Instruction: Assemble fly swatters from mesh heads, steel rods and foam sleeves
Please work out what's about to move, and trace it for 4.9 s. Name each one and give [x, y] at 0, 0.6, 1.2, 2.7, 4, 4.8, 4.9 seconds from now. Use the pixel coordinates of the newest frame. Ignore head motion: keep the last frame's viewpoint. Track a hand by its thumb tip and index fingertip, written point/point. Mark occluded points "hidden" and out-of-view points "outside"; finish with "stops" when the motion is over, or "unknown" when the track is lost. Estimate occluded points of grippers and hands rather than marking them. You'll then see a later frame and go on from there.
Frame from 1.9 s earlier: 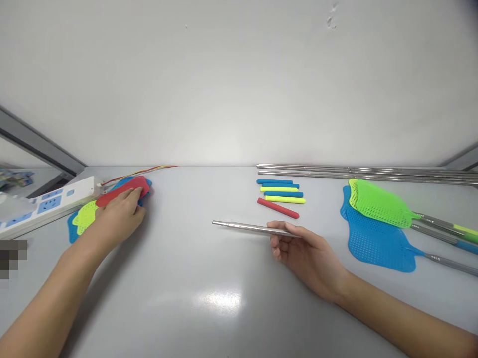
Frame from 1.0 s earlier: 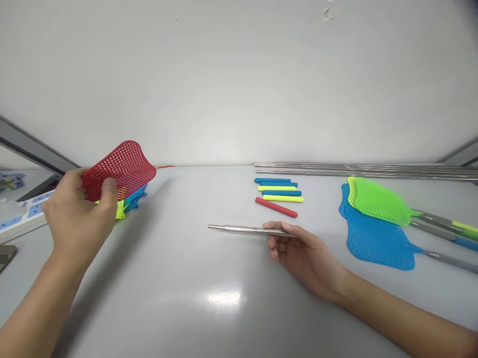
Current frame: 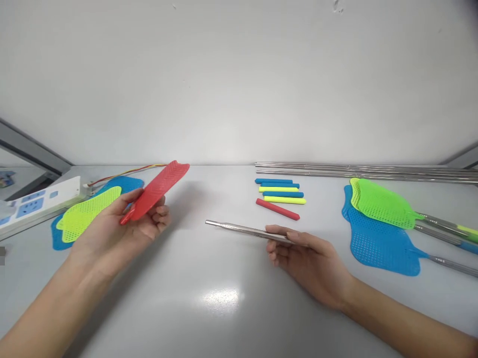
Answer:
red mesh swatter head: [157, 189] [168, 188] [173, 189] [169, 192] [164, 191] [159, 192] [153, 197]
short telescopic steel rod: [252, 232] [255, 229] [260, 227] [254, 229] [254, 229] [251, 246] [246, 262]
left hand: [147, 197]/[147, 193] [164, 205]/[166, 199] [189, 208]/[205, 200] [190, 211]/[204, 203] [190, 216]/[205, 205] [181, 212]/[201, 211] [179, 214]/[201, 215]
right hand: [290, 233]/[270, 229] [287, 233]/[265, 228] [288, 234]/[268, 226] [282, 236]/[264, 229] [284, 232]/[267, 230] [273, 253]/[254, 256] [267, 274]/[249, 283]

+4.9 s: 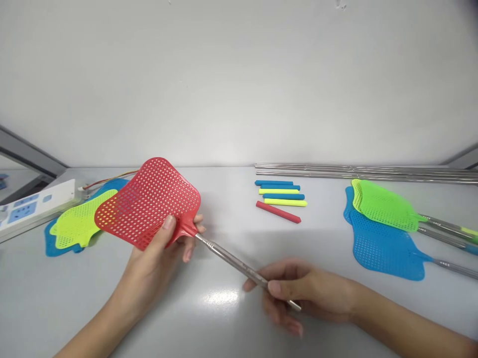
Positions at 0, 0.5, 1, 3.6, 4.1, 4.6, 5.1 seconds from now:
red mesh swatter head: [149, 204] [168, 221] [171, 222] [154, 235] [152, 242] [134, 254] [118, 268]
short telescopic steel rod: [246, 271] [249, 272] [254, 276] [244, 267] [247, 272] [254, 259] [245, 242]
red foam sleeve: [279, 212] [279, 212] [279, 212] [279, 212] [279, 212] [279, 212] [271, 224]
left hand: [177, 220]/[199, 221] [204, 232]/[226, 238] [209, 235]/[233, 246] [195, 233]/[237, 259] [216, 247]/[250, 267] [237, 257]/[248, 255] [223, 244]/[236, 240]
right hand: [269, 284]/[249, 293] [269, 282]/[273, 305] [273, 284]/[282, 307] unknown

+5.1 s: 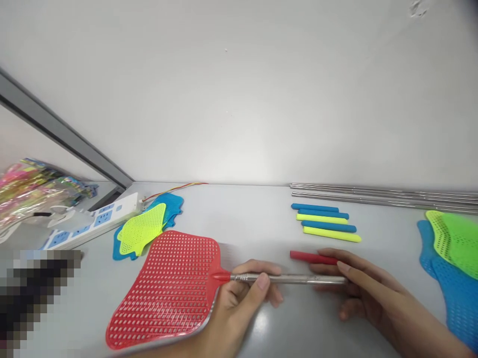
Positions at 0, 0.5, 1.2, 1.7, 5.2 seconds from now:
red mesh swatter head: [169, 288] [176, 287] [178, 287] [176, 291] [250, 181]
short telescopic steel rod: [288, 279] [289, 272] [289, 263] [284, 258] [314, 272]
red foam sleeve: [317, 259] [356, 247] [370, 248] [367, 244] hidden
left hand: [264, 277]/[278, 274] [247, 266]/[274, 265] [247, 262]/[272, 256] [247, 259]/[272, 255] [278, 198]/[299, 224]
right hand: [339, 259]/[323, 251] [381, 263]/[376, 248] [373, 263]/[374, 250] [370, 265]/[372, 250] unknown

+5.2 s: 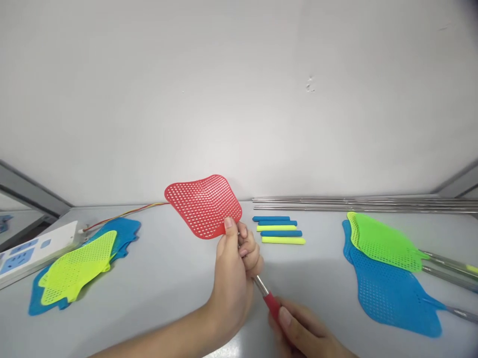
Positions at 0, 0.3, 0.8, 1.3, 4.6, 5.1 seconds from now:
red mesh swatter head: [205, 206] [207, 209] [197, 220] [198, 218] hidden hidden
short telescopic steel rod: [257, 280] [261, 281] [263, 294] [263, 292] [250, 319] [244, 307]
red foam sleeve: hidden [280, 315] [282, 327] [283, 327] [292, 345] [300, 333]
left hand: [230, 218]/[248, 240] [236, 224]/[246, 248] [233, 235]/[243, 262] [238, 236]/[253, 247] unknown

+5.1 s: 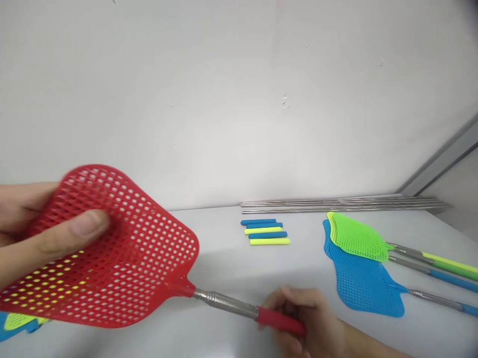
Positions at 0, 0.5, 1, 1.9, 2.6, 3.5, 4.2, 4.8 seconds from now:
red mesh swatter head: hidden [168, 215] [319, 255] [345, 250] [341, 256] stops
short telescopic steel rod: [232, 305] [275, 214] [388, 247] [412, 270] [408, 275] stops
red foam sleeve: [282, 322] [329, 219] [417, 248] [459, 288] stops
long telescopic steel rod: hidden hidden hidden hidden hidden hidden [343, 203] [384, 198]
right hand: [279, 286]/[261, 330] [272, 273]/[259, 293] [271, 271]/[274, 301] [270, 287]/[256, 303] [269, 281]/[253, 295] stops

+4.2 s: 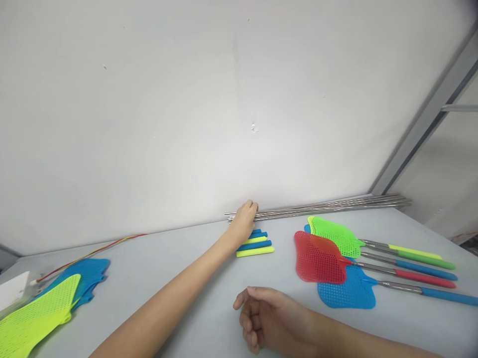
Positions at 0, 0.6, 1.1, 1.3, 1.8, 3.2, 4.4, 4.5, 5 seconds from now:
long telescopic steel rod: [317, 209] [344, 202] [325, 292] [310, 312] [301, 305] [276, 332] [281, 313] [281, 312] [284, 306]
left hand: [247, 217]/[259, 217] [248, 211]/[255, 214] [218, 263]/[232, 266] [196, 286]/[209, 287] [218, 308]/[223, 304] [242, 330]/[238, 339] [225, 322]/[235, 326] [226, 321]/[235, 324] [232, 320]/[243, 314]
right hand: [252, 290]/[238, 309] [252, 291]/[237, 308] [244, 318]/[235, 294] [242, 337]/[235, 299] [261, 278]/[245, 331] unknown

